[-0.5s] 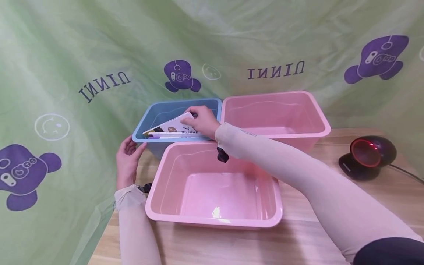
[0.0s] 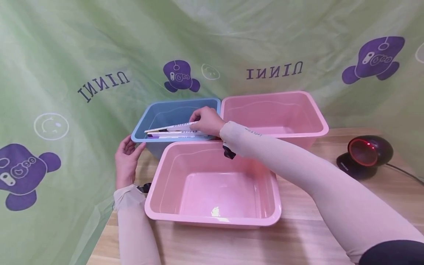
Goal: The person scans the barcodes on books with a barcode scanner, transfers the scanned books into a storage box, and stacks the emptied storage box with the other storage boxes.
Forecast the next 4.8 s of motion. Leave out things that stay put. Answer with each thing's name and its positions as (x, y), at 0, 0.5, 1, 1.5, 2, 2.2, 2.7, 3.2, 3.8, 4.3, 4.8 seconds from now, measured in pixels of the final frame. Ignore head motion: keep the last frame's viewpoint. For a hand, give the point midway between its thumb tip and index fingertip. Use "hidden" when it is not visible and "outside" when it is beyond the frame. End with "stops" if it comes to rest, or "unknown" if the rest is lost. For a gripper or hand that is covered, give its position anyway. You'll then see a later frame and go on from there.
left hand: (138, 139) (138, 139) (136, 139) (133, 138) (131, 142) (132, 149) (154, 178) (157, 191) (156, 199) stops
right hand: (189, 126) (190, 127) (191, 113) (201, 114) (205, 117) (214, 124) (256, 158) (272, 200) (269, 206) (268, 205) (276, 205)

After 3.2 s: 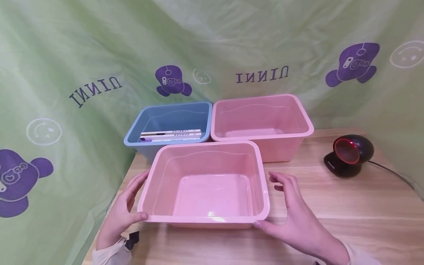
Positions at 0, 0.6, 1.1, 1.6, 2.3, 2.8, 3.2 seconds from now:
pink plastic storage box: (205, 184) (206, 184) (206, 184) (209, 184) (246, 151) (267, 130) (271, 107)
left hand: (150, 193) (149, 201) (149, 202) (148, 203) (164, 155) (176, 117) (189, 95)
right hand: (261, 198) (258, 203) (257, 203) (265, 202) (324, 159) (353, 113) (351, 79)

